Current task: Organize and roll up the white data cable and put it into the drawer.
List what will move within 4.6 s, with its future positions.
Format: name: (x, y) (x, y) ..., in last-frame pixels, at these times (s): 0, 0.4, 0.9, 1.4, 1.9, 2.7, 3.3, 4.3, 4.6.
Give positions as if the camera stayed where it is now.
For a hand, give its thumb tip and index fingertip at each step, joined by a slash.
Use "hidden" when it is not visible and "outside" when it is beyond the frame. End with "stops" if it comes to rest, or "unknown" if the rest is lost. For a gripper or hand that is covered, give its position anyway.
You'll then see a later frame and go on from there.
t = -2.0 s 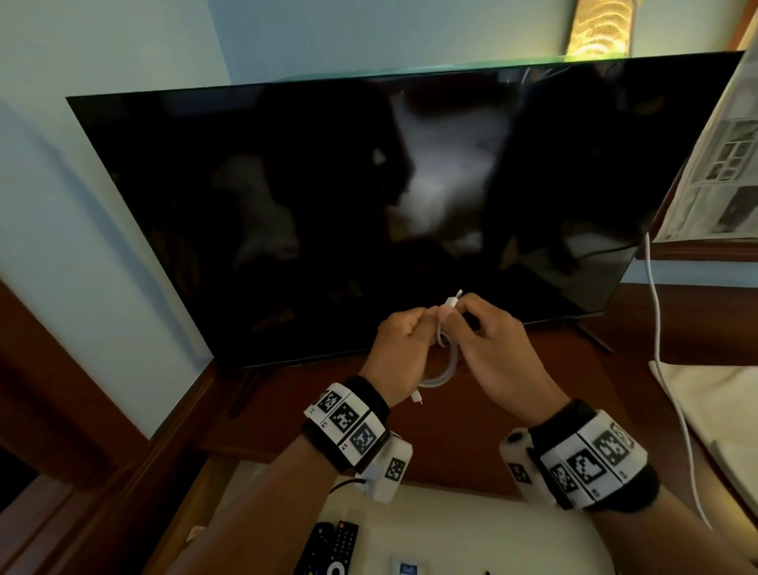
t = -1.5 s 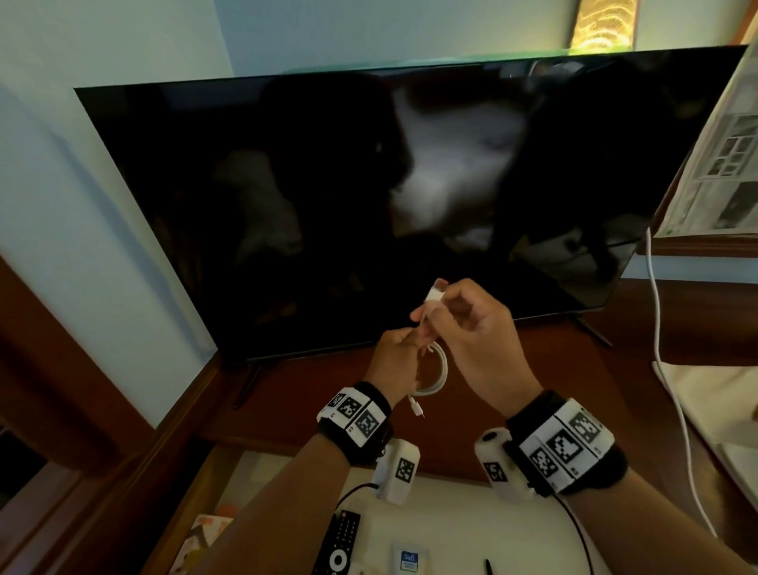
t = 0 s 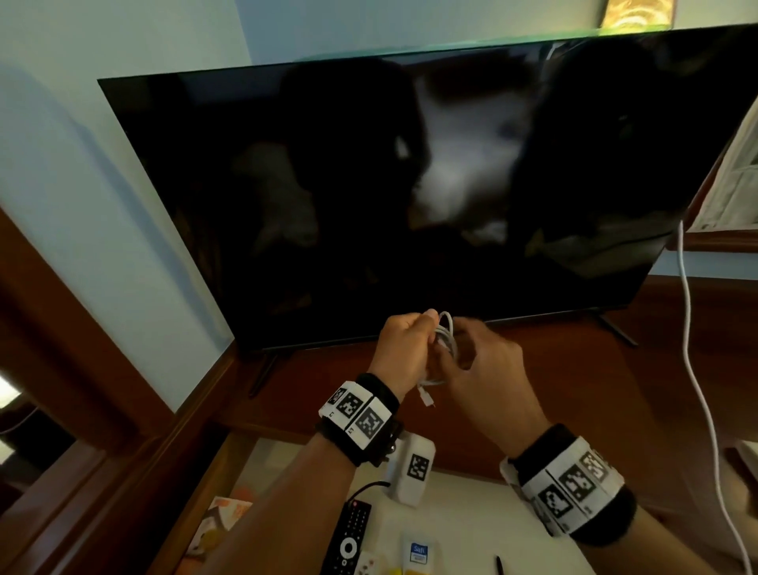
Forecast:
coiled white data cable: (442, 347) (435, 345) (426, 351) (426, 353) (442, 356) (445, 352) (439, 351) (417, 363) (429, 362)
left hand: (433, 312)/(425, 341) (422, 312)/(419, 337) (409, 311)/(407, 339) (415, 314)/(409, 342) (430, 308)/(422, 344) (441, 313)/(434, 352) (424, 320)/(426, 348) (409, 314)/(403, 348) (420, 321)/(423, 352)
right hand: (437, 344)/(442, 330) (450, 381)/(449, 367) (442, 369)/(434, 353) (453, 337)/(453, 288) (458, 327)/(445, 324) (436, 344)/(427, 362) (446, 360)/(448, 361) (437, 363)/(427, 348) (427, 358)/(439, 334)

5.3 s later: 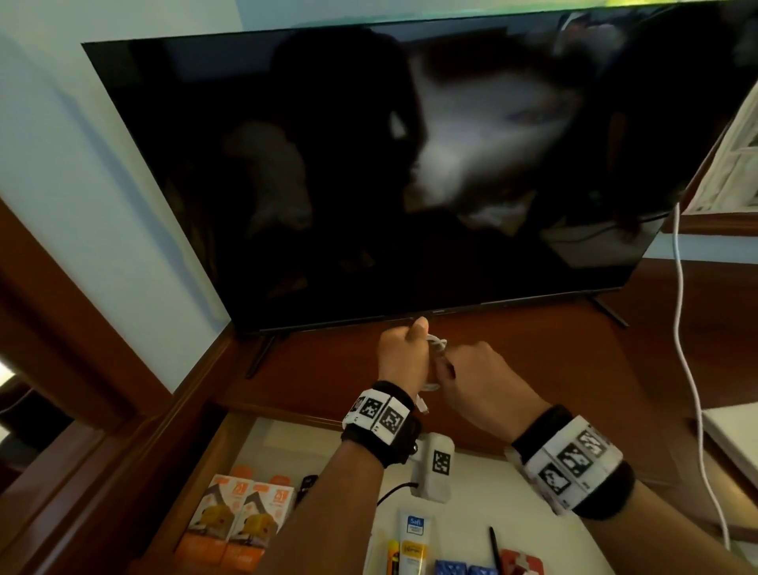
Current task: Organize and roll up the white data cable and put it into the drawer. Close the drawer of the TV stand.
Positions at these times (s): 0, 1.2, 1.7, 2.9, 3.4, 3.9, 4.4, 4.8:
coiled white data cable: (435, 353) (420, 357) (405, 360) (507, 417) (638, 447) (639, 499) (589, 557) (581, 571)
left hand: (423, 323)/(425, 349) (402, 358)/(421, 376) (395, 361)/(402, 375) (505, 411)/(497, 422) (583, 446)/(596, 456) (574, 506)/(586, 515) outside outside
right hand: (435, 361)/(439, 382) (442, 337)/(443, 345) (422, 367)/(433, 353) (525, 403)/(519, 416) (640, 445)/(620, 426) (644, 488)/(629, 499) (589, 537)/(603, 552) (595, 557)/(596, 564)

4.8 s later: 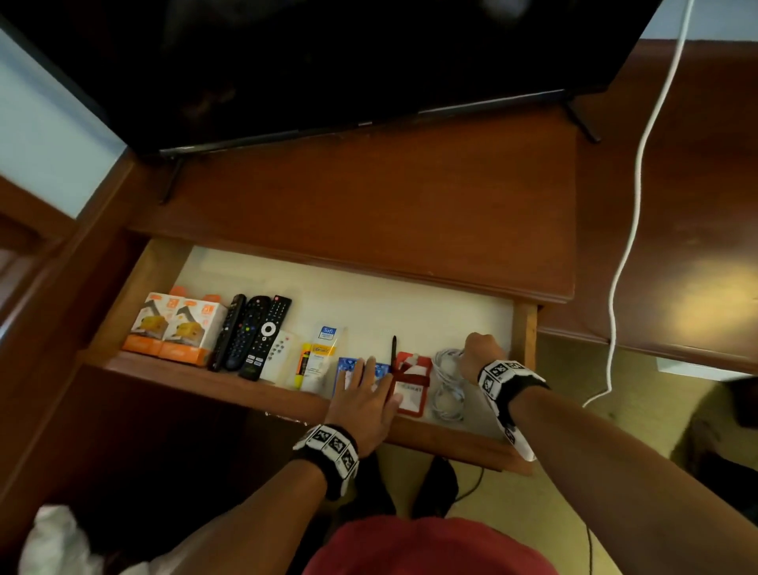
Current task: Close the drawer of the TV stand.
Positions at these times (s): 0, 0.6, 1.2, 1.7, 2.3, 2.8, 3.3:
coiled white data cable: (449, 365) (436, 373) (415, 358) (415, 358) (415, 358) hidden hidden
wooden TV stand drawer: (322, 353) (322, 353) (340, 349) (338, 327) (340, 294) (345, 289) (351, 284)
left hand: (397, 393)/(387, 371) (389, 386)/(382, 371) (275, 411)/(281, 378) (283, 370)/(288, 344) (245, 308)/(247, 302) unknown
right hand: (471, 357)/(472, 362) (447, 357)/(453, 357) (301, 427)/(311, 393) (313, 381)/(319, 357) (373, 337)/(382, 319) unknown

